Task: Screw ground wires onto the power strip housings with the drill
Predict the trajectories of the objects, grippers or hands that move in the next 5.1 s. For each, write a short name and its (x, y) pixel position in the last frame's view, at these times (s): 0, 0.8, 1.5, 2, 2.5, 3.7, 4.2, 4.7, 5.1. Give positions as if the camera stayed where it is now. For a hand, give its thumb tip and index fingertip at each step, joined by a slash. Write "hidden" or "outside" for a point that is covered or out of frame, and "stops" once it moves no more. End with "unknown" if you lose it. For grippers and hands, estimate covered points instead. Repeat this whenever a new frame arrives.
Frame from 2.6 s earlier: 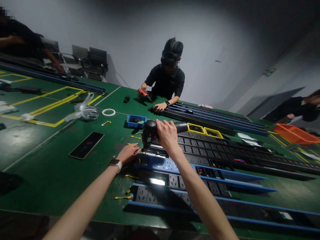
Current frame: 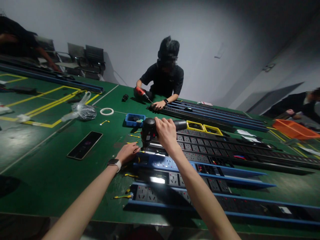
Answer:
right hand: (161, 129)/(155, 122) (160, 129)/(155, 122) (154, 134)/(158, 127) (157, 133)/(159, 127) (161, 135)/(159, 125) (159, 137)/(158, 127) stops

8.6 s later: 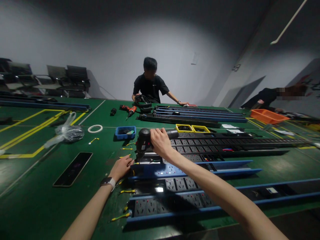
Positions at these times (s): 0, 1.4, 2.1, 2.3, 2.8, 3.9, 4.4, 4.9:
black cordless drill: (147, 137) (148, 134) (147, 134) (147, 134) (146, 136) (139, 139) (151, 135) (148, 136)
right hand: (156, 142)/(152, 135) (154, 139)/(152, 135) (154, 137)/(151, 133) (155, 137)/(151, 133) (155, 139)/(151, 133) (145, 141)/(143, 135) (159, 141)/(155, 133) (156, 140)/(152, 134)

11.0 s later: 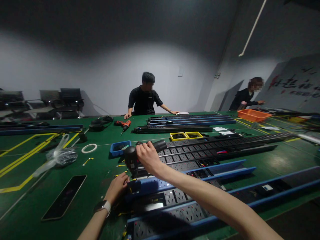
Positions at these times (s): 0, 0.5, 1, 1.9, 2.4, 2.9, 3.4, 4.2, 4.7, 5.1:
black cordless drill: (134, 155) (135, 152) (132, 154) (138, 151) (138, 151) (136, 151) (135, 152) (128, 155) (131, 155) (131, 155)
right hand: (140, 152)/(139, 152) (141, 149)/(140, 148) (137, 151)/(137, 151) (146, 151)/(144, 148) (147, 153)/(143, 148) (146, 153)/(142, 149) (141, 157)/(140, 151) (135, 151)/(134, 151) (137, 151)/(136, 150) (138, 151)/(136, 151)

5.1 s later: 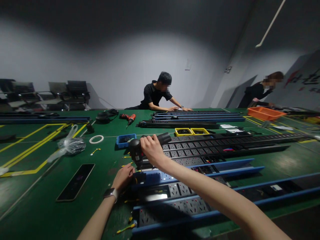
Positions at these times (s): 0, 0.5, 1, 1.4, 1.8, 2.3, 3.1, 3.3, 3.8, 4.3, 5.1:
black cordless drill: (138, 147) (138, 147) (139, 146) (144, 144) (143, 145) (144, 145) (142, 145) (145, 145) (146, 145) (142, 146) (141, 146)
right hand: (144, 144)/(143, 144) (144, 144)/(143, 143) (146, 145)/(144, 143) (149, 153)/(148, 145) (149, 151)/(148, 142) (151, 144)/(149, 144) (150, 144)/(148, 143) (153, 144)/(151, 142) (153, 149)/(151, 143) (150, 146)/(148, 144) (149, 143)/(147, 143)

